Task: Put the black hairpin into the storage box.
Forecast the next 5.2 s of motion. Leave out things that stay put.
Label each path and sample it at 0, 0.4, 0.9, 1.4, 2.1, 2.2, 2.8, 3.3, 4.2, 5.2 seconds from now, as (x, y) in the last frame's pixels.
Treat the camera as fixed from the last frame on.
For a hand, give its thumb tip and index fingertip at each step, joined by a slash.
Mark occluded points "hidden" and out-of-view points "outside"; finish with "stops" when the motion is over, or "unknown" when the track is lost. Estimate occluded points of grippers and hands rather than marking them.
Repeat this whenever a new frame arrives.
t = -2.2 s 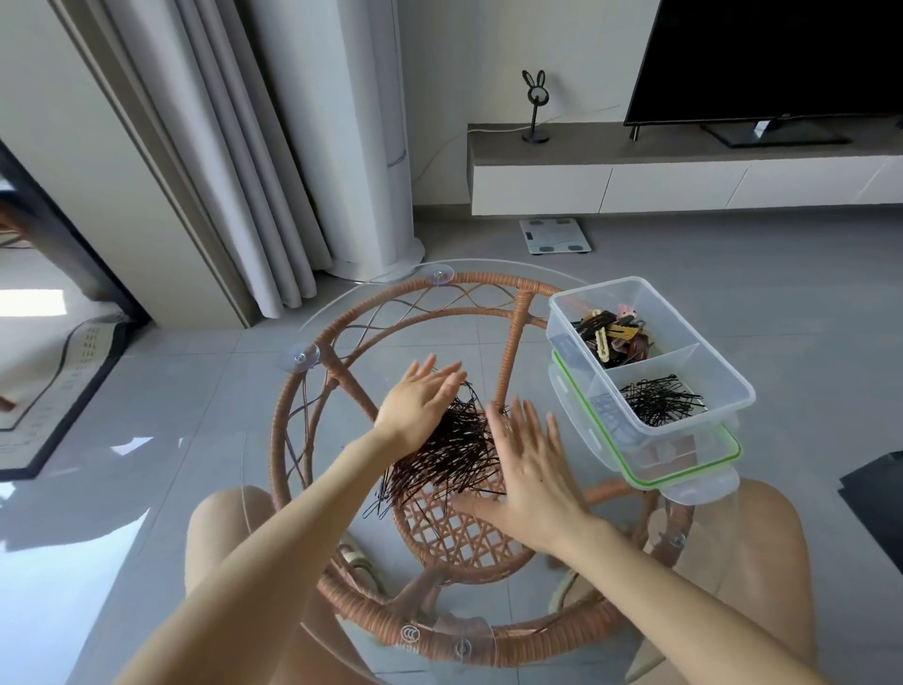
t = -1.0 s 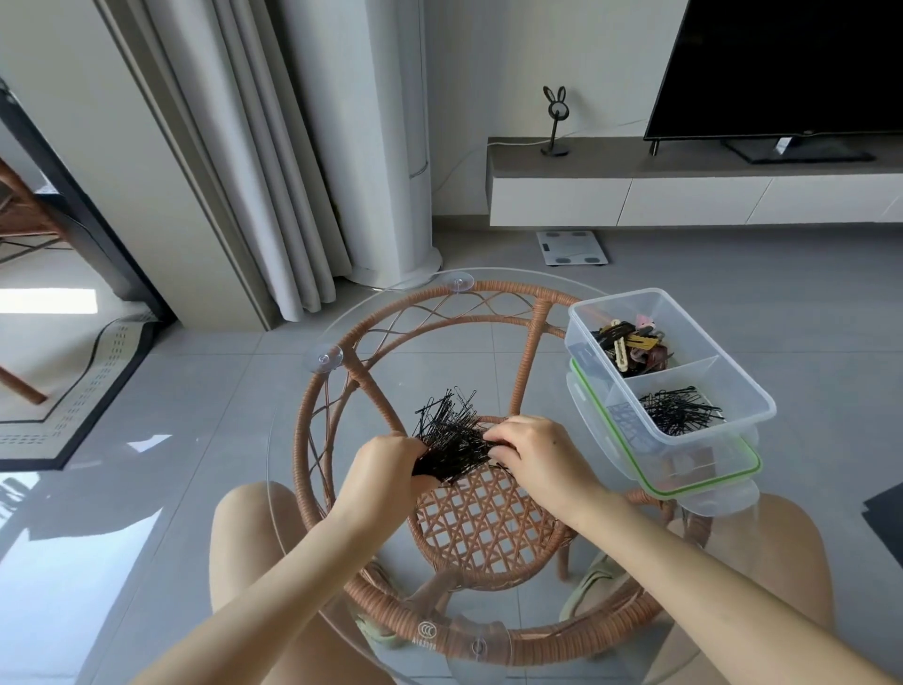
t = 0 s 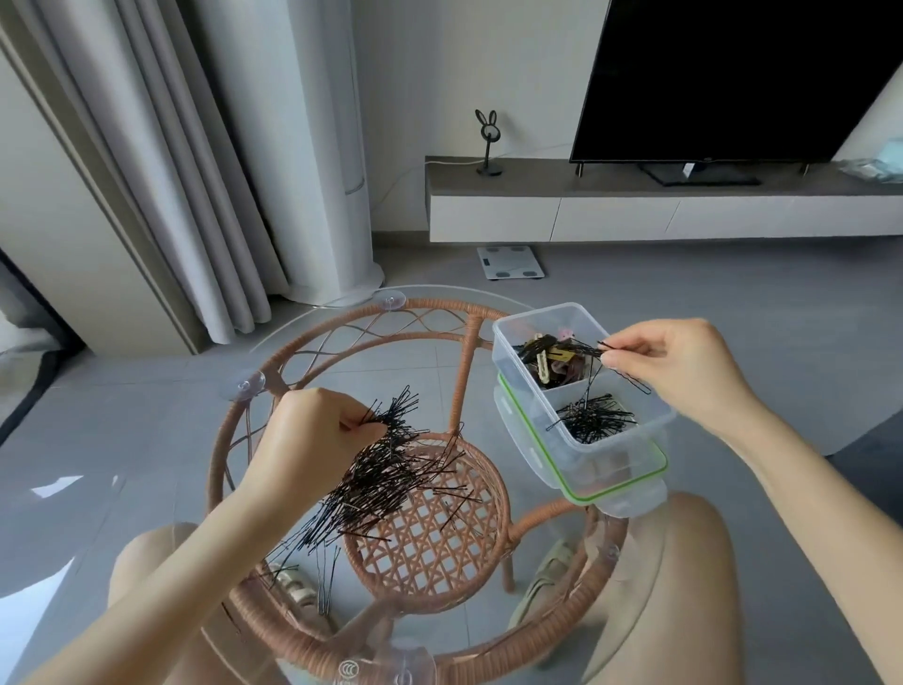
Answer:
pile of black hairpins: (370, 487) (370, 487) (370, 487) (370, 487) (370, 487) (391, 456) (389, 459) (392, 454) (407, 438) (407, 438)
bunch of black hairpins: (590, 353) (589, 413) hidden hidden hidden hidden hidden hidden hidden hidden
bunch of black hairpins: (394, 415) (436, 397) (619, 376) (613, 409) hidden hidden hidden hidden hidden hidden
bunch of black hairpins: hidden hidden hidden hidden hidden hidden hidden hidden (377, 449) (626, 403)
left hand: (385, 416)/(376, 434) (430, 403)/(422, 413) (604, 375)/(581, 387) (607, 391)/(581, 394) (348, 475)/(327, 443) (363, 456)/(339, 429) (395, 510)/(338, 441) (400, 510)/(371, 472) (364, 452)/(359, 458) (602, 395)/(594, 398)
right hand: (602, 358)/(595, 345) (603, 412)/(593, 409) (653, 380)/(639, 377) (663, 388)/(649, 384) (457, 443)/(466, 423) (439, 437)/(448, 420) (416, 514)/(454, 424) (412, 487)/(411, 436) (521, 386)/(512, 373) (676, 369)/(652, 374)

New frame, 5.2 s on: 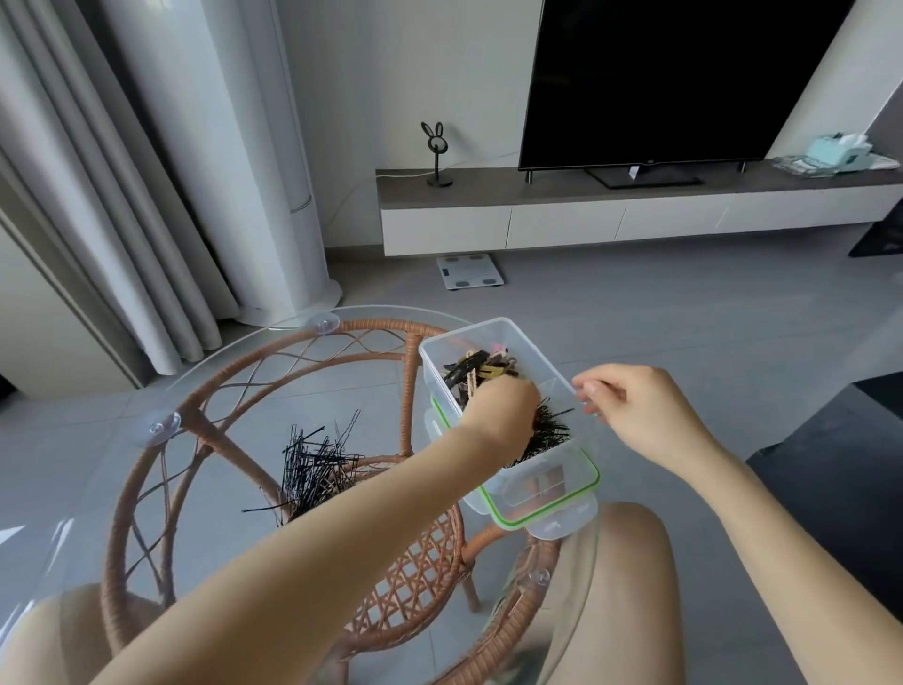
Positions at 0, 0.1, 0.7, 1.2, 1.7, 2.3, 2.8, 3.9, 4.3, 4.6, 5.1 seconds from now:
pile of black hairpins: (316, 469) (316, 469) (316, 469) (316, 469) (297, 524) (291, 547) (294, 546) (307, 539) stops
bunch of black hairpins: hidden hidden hidden hidden hidden hidden hidden (362, 458) (504, 418) hidden hidden
bunch of black hairpins: hidden hidden hidden hidden hidden hidden hidden (268, 502) (307, 457) (426, 387) (535, 422)
left hand: (523, 414)/(517, 417) (524, 431)/(520, 427) (512, 391)/(490, 409) (309, 424)/(324, 417) (284, 458)/(326, 479) (217, 599)/(229, 598) (280, 613)/(249, 496) (252, 499)/(264, 489) (283, 465)/(288, 457) (401, 395)/(407, 388) (517, 420)/(508, 424)
right hand: (591, 383)/(569, 389) (593, 389)/(572, 396) (547, 384)/(530, 383) (368, 430)/(379, 407) (333, 484)/(321, 464) (336, 623)/(370, 505) (330, 597)/(361, 462) (367, 463)/(373, 464) (515, 417)/(514, 410) (525, 435)/(509, 405) (579, 401)/(560, 394)

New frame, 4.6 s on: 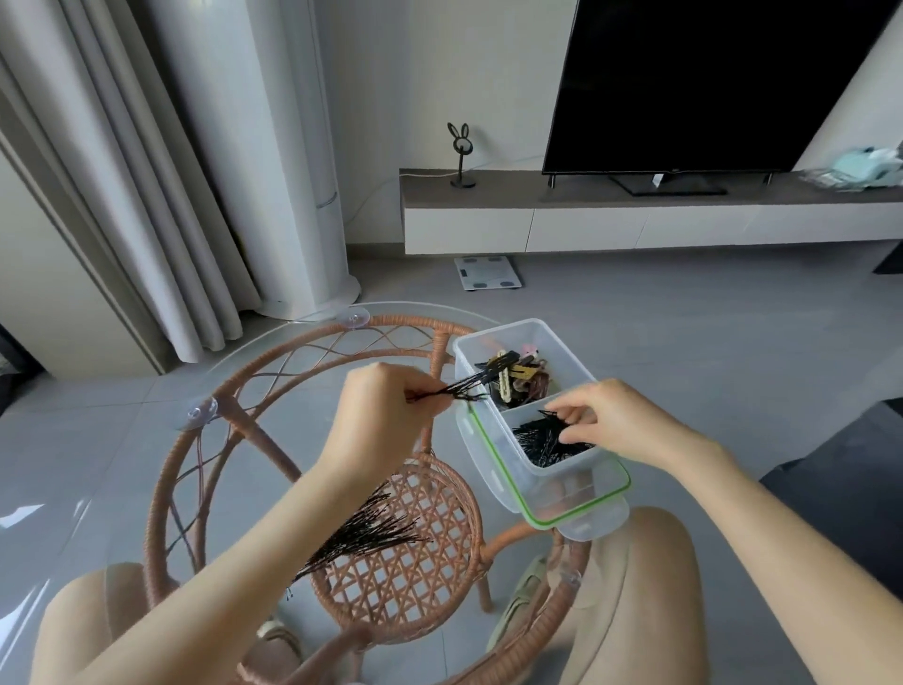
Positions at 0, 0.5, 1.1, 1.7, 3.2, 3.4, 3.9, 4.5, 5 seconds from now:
pile of black hairpins: (364, 530) (364, 530) (364, 530) (332, 528) (347, 517) stops
bunch of black hairpins: (470, 383) (568, 424) hidden hidden hidden hidden hidden hidden hidden
bunch of black hairpins: hidden hidden hidden hidden (541, 381) (553, 421) hidden hidden hidden
bunch of black hairpins: hidden hidden hidden hidden (378, 437) (469, 405) (578, 427) hidden hidden
left hand: (445, 390)/(450, 383) (550, 420)/(541, 424) (441, 377)/(452, 374) (319, 581)/(283, 485) (359, 452)/(362, 441) (448, 416)/(453, 407) (565, 432)/(557, 413) (421, 394)/(423, 392) (308, 562)/(286, 488)
right hand: (558, 435)/(542, 406) (615, 404)/(596, 396) (545, 442)/(535, 427) (343, 543)/(336, 463) (539, 397)/(537, 394) (555, 433)/(552, 425) (610, 396)/(595, 394) (586, 424)/(589, 428) (409, 538)/(394, 445)

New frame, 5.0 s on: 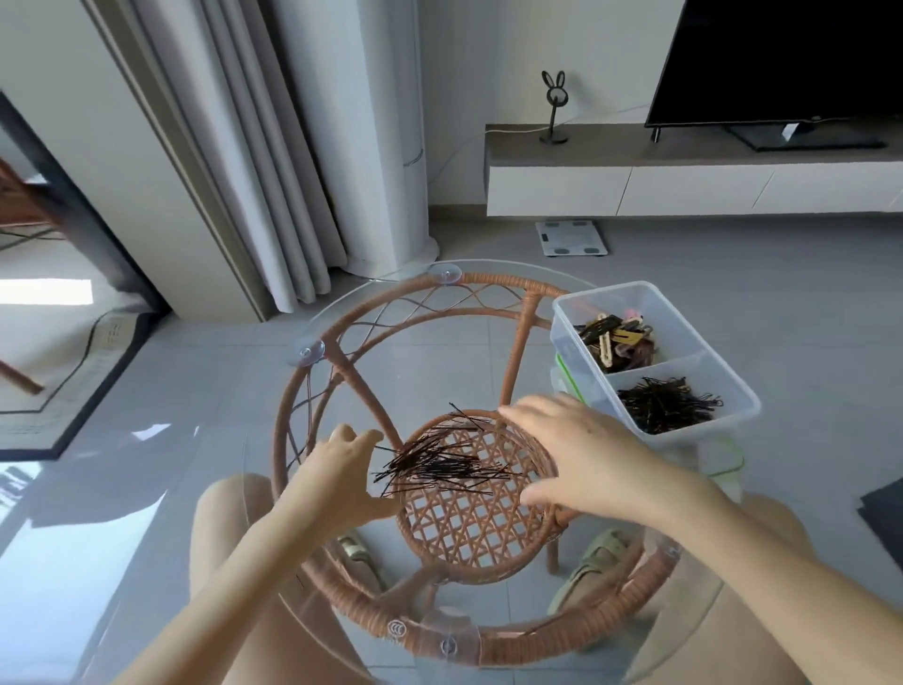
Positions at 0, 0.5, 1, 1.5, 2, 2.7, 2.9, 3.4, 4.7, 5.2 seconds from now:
pile of black hairpins: (440, 460) (432, 458) (451, 467) (452, 463) (437, 466) (461, 469) (480, 463) (463, 474) stops
bunch of black hairpins: hidden hidden hidden hidden hidden (557, 374) (632, 356) (658, 396) hidden hidden
left hand: (405, 496)/(384, 428) (420, 465)/(418, 438) (432, 503)/(417, 420) (455, 541)/(439, 419) (443, 467)/(436, 443) (469, 471)/(466, 430) (477, 453)/(472, 443) (473, 450)/(469, 445) (521, 413)/(512, 404) (450, 496)/(432, 453)
right hand: (507, 487)/(493, 397) (439, 460)/(433, 429) (497, 494)/(506, 444) (468, 536)/(465, 410) (460, 462)/(464, 460) (572, 384)/(581, 383) (649, 360)/(655, 353) (672, 396)/(649, 369) (581, 470)/(570, 421) (478, 472)/(465, 421)

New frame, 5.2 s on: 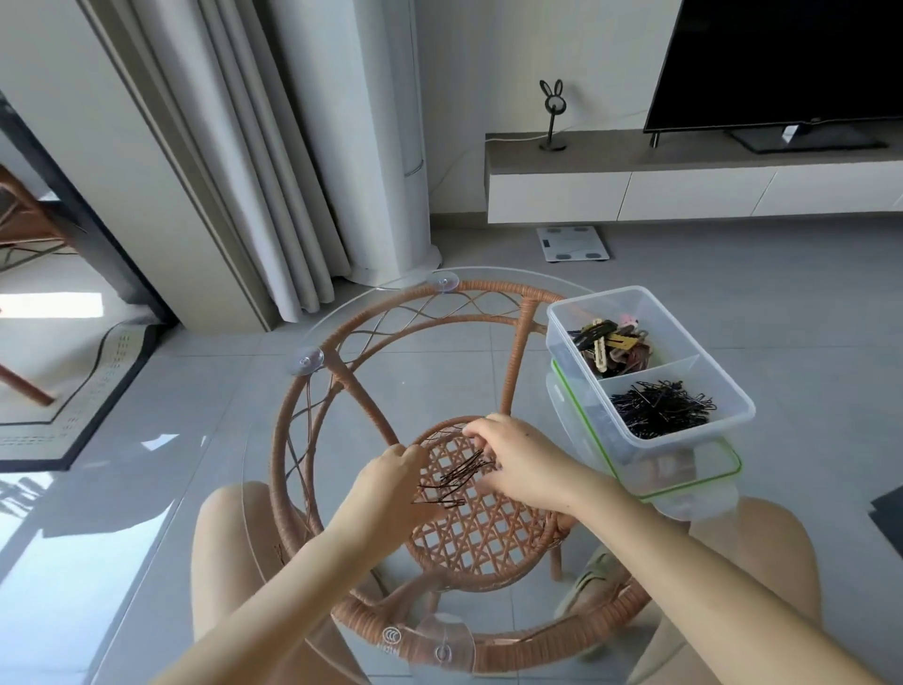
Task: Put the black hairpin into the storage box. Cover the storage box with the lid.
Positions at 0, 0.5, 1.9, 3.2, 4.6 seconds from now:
clear plastic storage box: (648, 377) (648, 377) (635, 379) (455, 431) (455, 431)
clear lid with green rim: (657, 459) (657, 459) (657, 459) (644, 327) (452, 420)
left hand: (447, 501)/(430, 459) (413, 485)/(434, 479) (552, 311)/(554, 307) (358, 395)/(353, 385) (353, 400)/(345, 412)
right hand: (474, 477)/(461, 427) (497, 464)/(468, 471) (691, 414)/(747, 389) (691, 345)/(683, 359) (511, 333)/(529, 363)

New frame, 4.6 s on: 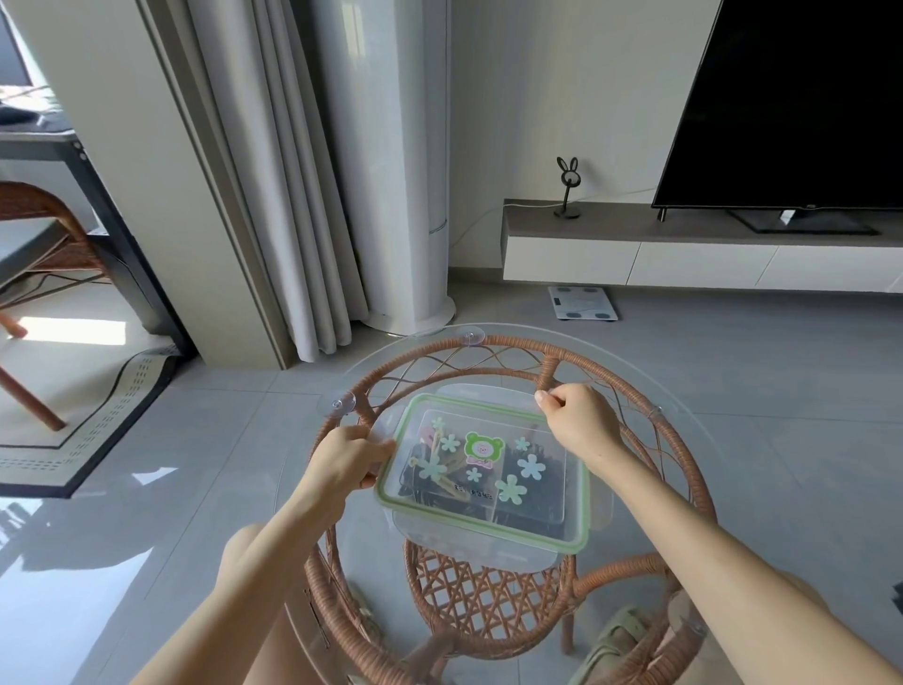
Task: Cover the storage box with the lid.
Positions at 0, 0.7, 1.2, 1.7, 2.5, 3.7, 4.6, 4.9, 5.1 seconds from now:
clear plastic storage box: (484, 483) (484, 483) (481, 481) (482, 484) (484, 483) (491, 481) (488, 476) (485, 465) (441, 479)
clear lid with green rim: (484, 470) (482, 467) (483, 466) (483, 470) (485, 467) (492, 465) (489, 459) (487, 451) (439, 468)
left hand: (391, 445)/(384, 456) (391, 434)/(371, 430) (391, 430)/(381, 461) (402, 427)/(405, 472) (440, 383)/(400, 389) (449, 439)/(430, 500) (453, 419)/(419, 465) (405, 466)/(405, 495) (395, 493)/(394, 494)
right hand: (542, 389)/(561, 420) (540, 387)/(552, 380) (554, 456)/(598, 510) (561, 460)/(596, 502) (542, 490)/(579, 566) (541, 439)/(577, 473) (527, 453)/(577, 502) (517, 462)/(522, 527) (460, 491)/(463, 557)

